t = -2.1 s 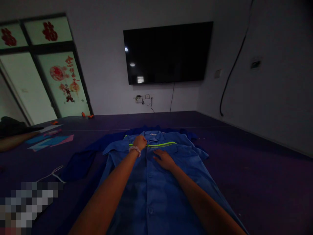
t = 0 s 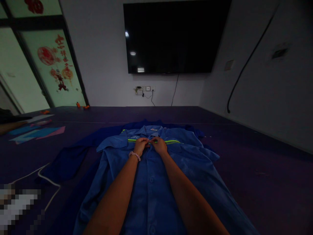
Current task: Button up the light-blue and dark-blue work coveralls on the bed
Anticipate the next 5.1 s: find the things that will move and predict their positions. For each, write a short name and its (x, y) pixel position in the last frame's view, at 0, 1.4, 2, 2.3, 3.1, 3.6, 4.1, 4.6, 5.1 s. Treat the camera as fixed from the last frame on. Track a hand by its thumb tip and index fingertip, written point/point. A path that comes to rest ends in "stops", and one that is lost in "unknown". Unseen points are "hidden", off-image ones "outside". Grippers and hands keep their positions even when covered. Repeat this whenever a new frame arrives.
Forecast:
left hand: (150, 140)/(149, 140) (149, 141)/(151, 141) (152, 143)/(153, 145) (152, 144)/(152, 143) (150, 143)/(151, 142) (150, 143)/(151, 140) (151, 144)/(152, 140) (148, 139)/(148, 139) (152, 147)/(147, 149)
right hand: (150, 141)/(151, 142) (152, 140)/(151, 142) (151, 141)/(152, 145) (151, 141)/(154, 145) (150, 141)/(153, 143) (151, 140)/(155, 142) (152, 140)/(156, 140) (154, 138)/(155, 137) (160, 141)/(158, 141)

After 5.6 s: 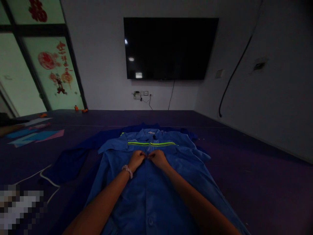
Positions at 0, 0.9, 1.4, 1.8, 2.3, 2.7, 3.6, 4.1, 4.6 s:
left hand: (146, 156)/(147, 157) (147, 156)/(147, 158) (148, 158)/(149, 158) (149, 160)/(151, 164) (148, 158)/(148, 162) (148, 159)/(149, 161) (149, 159)/(149, 160) (146, 153)/(145, 157) (152, 166)/(145, 171)
right hand: (149, 158)/(148, 158) (150, 158)/(149, 159) (152, 158)/(149, 159) (149, 155)/(150, 161) (152, 157)/(150, 160) (152, 157)/(151, 159) (150, 155)/(153, 158) (154, 154)/(155, 152) (156, 162)/(153, 164)

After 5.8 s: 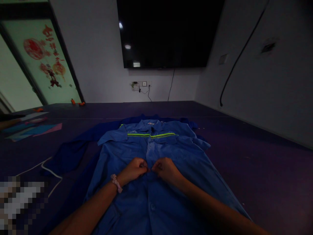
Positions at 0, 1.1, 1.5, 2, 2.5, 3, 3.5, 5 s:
light-blue work coveralls: (152, 171) (153, 171) (153, 172) (153, 172) (153, 172) (153, 172) (153, 181) (155, 181)
left hand: (149, 171)/(147, 172) (150, 179)/(145, 184) (153, 174)/(152, 180) (154, 170)/(151, 174) (157, 173)/(152, 172) (150, 173)/(150, 173) (159, 198)/(146, 200) (153, 208)/(147, 214)
right hand: (154, 169)/(152, 172) (154, 165)/(154, 172) (154, 164)/(155, 169) (150, 165)/(155, 169) (151, 162)/(159, 168) (155, 162)/(160, 163) (158, 178)/(159, 180) (158, 210)/(156, 210)

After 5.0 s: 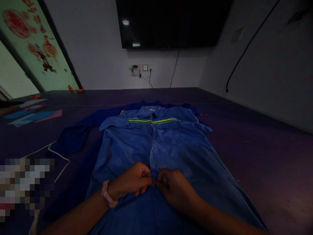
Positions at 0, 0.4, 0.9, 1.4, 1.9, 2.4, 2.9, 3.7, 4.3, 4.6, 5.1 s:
left hand: (155, 183)/(149, 188) (154, 190)/(156, 189) (152, 185)/(153, 186) (156, 182)/(150, 188) (160, 185)/(149, 192) (160, 189)/(152, 195) (160, 189)/(152, 193) (159, 189)/(157, 184) (158, 187)/(155, 185) (161, 194)/(153, 185) (161, 195)/(154, 185)
right hand: (159, 185)/(157, 185) (159, 178)/(159, 186) (156, 175)/(159, 187) (154, 180)/(158, 186) (157, 181)/(161, 185) (159, 180)/(163, 185) (157, 178)/(160, 181) (159, 179)/(159, 176) (160, 185)/(158, 189) (161, 188)/(158, 187) (161, 189)/(161, 192)

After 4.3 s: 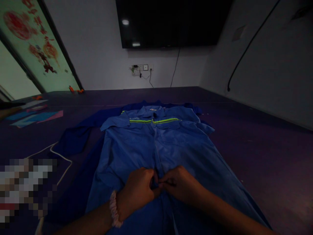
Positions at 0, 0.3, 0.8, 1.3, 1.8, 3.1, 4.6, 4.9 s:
left hand: (161, 188)/(157, 185) (164, 195)/(156, 185) (163, 196)/(156, 185) (152, 189)/(157, 188) (156, 185)/(158, 186) (156, 183)/(157, 184) (148, 164)/(141, 164) (150, 139)/(146, 140)
right hand: (162, 186)/(160, 190) (163, 189)/(160, 188) (163, 190)/(163, 193) (162, 190)/(160, 185) (161, 190)/(159, 185) (166, 191)/(157, 185) (182, 145)/(188, 156) (165, 138)/(168, 139)

